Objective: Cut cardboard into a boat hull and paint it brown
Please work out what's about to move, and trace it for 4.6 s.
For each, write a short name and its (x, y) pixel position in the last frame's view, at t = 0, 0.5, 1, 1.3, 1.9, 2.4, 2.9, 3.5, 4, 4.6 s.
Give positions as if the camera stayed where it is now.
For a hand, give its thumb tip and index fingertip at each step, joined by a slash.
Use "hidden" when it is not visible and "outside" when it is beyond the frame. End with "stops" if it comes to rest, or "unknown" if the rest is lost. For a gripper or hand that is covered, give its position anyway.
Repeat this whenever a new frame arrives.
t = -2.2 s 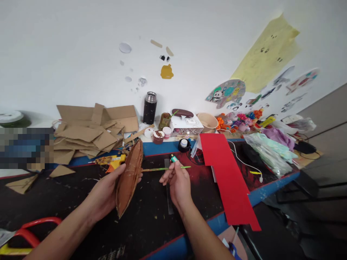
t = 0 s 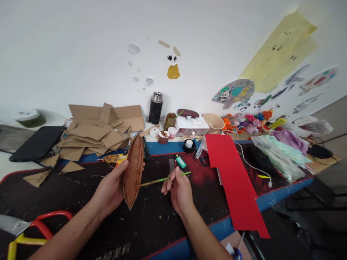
brown cardboard boat hull: (133, 171) (133, 171) (132, 172) (131, 169) (128, 165) (125, 164) (124, 163) (124, 164) (128, 166) (124, 162)
green-handled paintbrush: (164, 179) (165, 174) (166, 173) (163, 179) (161, 178) (158, 183) (157, 183) (157, 179) (156, 179) (157, 183)
left hand: (130, 164)/(140, 158) (130, 163)/(139, 157) (129, 163)/(139, 158) (127, 162)/(138, 157) (123, 160)/(131, 154) (120, 159)/(128, 153) (119, 157)/(126, 153) (121, 155)/(123, 156) (126, 158)/(126, 157) (122, 157)/(121, 157)
right hand: (178, 165)/(171, 178) (179, 163)/(172, 174) (180, 163)/(173, 174) (177, 165)/(170, 177) (174, 165)/(168, 178) (173, 166)/(166, 180) (172, 166)/(165, 180) (169, 165)/(163, 178) (169, 165)/(161, 178) (168, 167)/(162, 181)

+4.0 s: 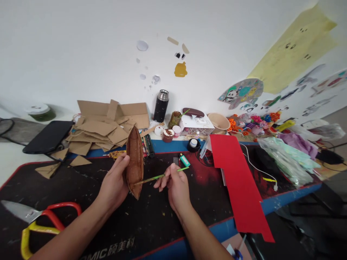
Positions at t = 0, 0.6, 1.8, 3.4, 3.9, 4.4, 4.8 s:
brown cardboard boat hull: (134, 162) (131, 159) (129, 157) hidden hidden (124, 157) (127, 159)
green-handled paintbrush: (161, 176) (162, 180) (163, 180) (163, 185) (163, 187) (166, 185) (167, 183)
left hand: (133, 155)/(132, 154) (129, 153)/(127, 153) (128, 154)/(124, 151) unknown
right hand: (174, 163)/(166, 176) (174, 165)/(166, 179) (173, 167)/(166, 181) (173, 176)/(165, 191) (174, 175)/(166, 191) (179, 172)/(170, 188) (180, 170)/(171, 184)

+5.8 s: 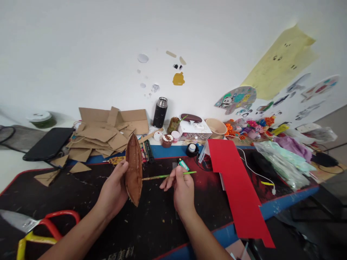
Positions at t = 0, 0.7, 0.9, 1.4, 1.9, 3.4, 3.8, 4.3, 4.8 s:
brown cardboard boat hull: (133, 169) (136, 175) (137, 176) (135, 171) (134, 167) (129, 164) (127, 165) (132, 168) (134, 170)
green-handled paintbrush: (167, 176) (166, 167) (162, 169) (160, 180) (163, 181) (153, 201) (162, 197) (158, 192) (155, 198)
left hand: (132, 161)/(133, 160) (134, 166)/(142, 162) (134, 166)/(142, 162) (133, 161)/(136, 159) (132, 162)/(129, 160) (128, 160)/(124, 159) (125, 158)/(125, 158) (130, 160)/(132, 159) (132, 163)/(132, 161)
right hand: (179, 165)/(170, 176) (174, 160)/(164, 172) (172, 161)/(163, 173) (171, 167)/(162, 182) (169, 172)/(162, 189) (147, 204)/(143, 217) (164, 192)/(158, 211) (162, 185)/(155, 203) (151, 194)/(148, 213)

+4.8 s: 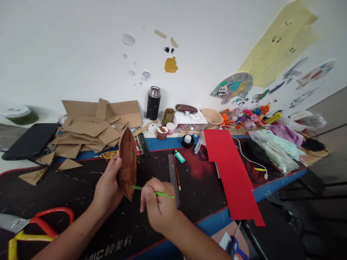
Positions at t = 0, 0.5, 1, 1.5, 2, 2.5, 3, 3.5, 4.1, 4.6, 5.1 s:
brown cardboard boat hull: (127, 164) (126, 162) (121, 161) (122, 162) (120, 161) (123, 160) (122, 160) (126, 164) stops
green-handled paintbrush: (149, 191) (153, 186) (150, 191) (150, 184) (134, 203) (148, 195) (156, 176) (152, 166) (145, 183) (142, 189) (147, 180)
left hand: (124, 157)/(126, 155) (122, 156)/(123, 153) (116, 156)/(125, 152) (115, 157)/(129, 152) (113, 156)/(127, 151) (116, 154)/(122, 151) (117, 153)/(121, 149) (121, 158)/(129, 153) (120, 157)/(132, 153) (125, 159)/(131, 156) (124, 159)/(135, 155)
right hand: (144, 187)/(142, 205) (155, 180)/(149, 196) (152, 186)/(146, 203) (154, 179)/(146, 195) (122, 213)/(128, 224) (151, 191)/(146, 211) (163, 170)/(155, 187) (155, 161)/(148, 175) (148, 174)/(145, 191) (137, 184)/(137, 200) (148, 170)/(145, 189)

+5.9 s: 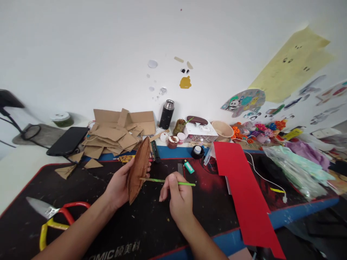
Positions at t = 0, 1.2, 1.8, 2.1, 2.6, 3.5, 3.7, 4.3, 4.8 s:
brown cardboard boat hull: (139, 170) (144, 175) (144, 180) (149, 189) (153, 186) (157, 175) (156, 175) (156, 171) (156, 173)
green-handled paintbrush: (166, 181) (163, 186) (184, 170) (181, 163) (184, 165) (184, 168) (184, 168) (186, 170) (185, 172)
left hand: (137, 161)/(149, 158) (142, 165)/(152, 164) (149, 164)/(157, 174) (158, 172)/(164, 183) (165, 169)/(162, 175) (150, 170)/(149, 162) (147, 176)/(149, 163) (150, 163)/(149, 163) (148, 183)/(149, 158)
right hand: (172, 173)/(164, 189) (166, 175)/(161, 194) (197, 161)/(192, 172) (193, 157)/(191, 166) (196, 158)/(193, 168) (196, 160)/(192, 171) (196, 160)/(192, 171) (197, 161)/(193, 172) (196, 163)/(192, 174)

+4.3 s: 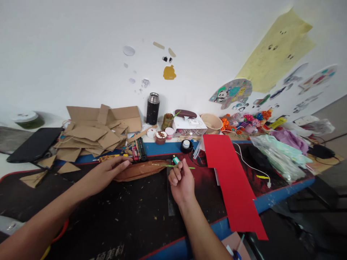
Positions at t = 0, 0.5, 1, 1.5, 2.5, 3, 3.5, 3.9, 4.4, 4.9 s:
brown cardboard boat hull: (140, 170) (142, 171) (143, 170) (127, 156) (116, 148) (113, 148) (113, 147) (112, 146) (109, 147) (112, 151)
green-handled paintbrush: (172, 166) (172, 168) (169, 171) (165, 166) (146, 152) (153, 153) (152, 154) (151, 155) (148, 160) (147, 163)
left hand: (132, 162)/(133, 162) (133, 183)/(134, 157) (133, 179)/(134, 166) (120, 167)/(120, 156) (108, 160)/(109, 152) (105, 159)/(104, 151) (103, 159)/(103, 151) (102, 158)/(100, 152) (101, 158)/(101, 151) (107, 162)/(101, 151)
right hand: (183, 156)/(180, 168) (182, 159)/(179, 170) (181, 161)/(176, 172) (178, 158)/(173, 168) (158, 141)/(152, 151) (165, 144)/(158, 156) (162, 146)/(156, 153) (164, 146)/(155, 155) (162, 147)/(154, 159) (160, 147)/(154, 162)

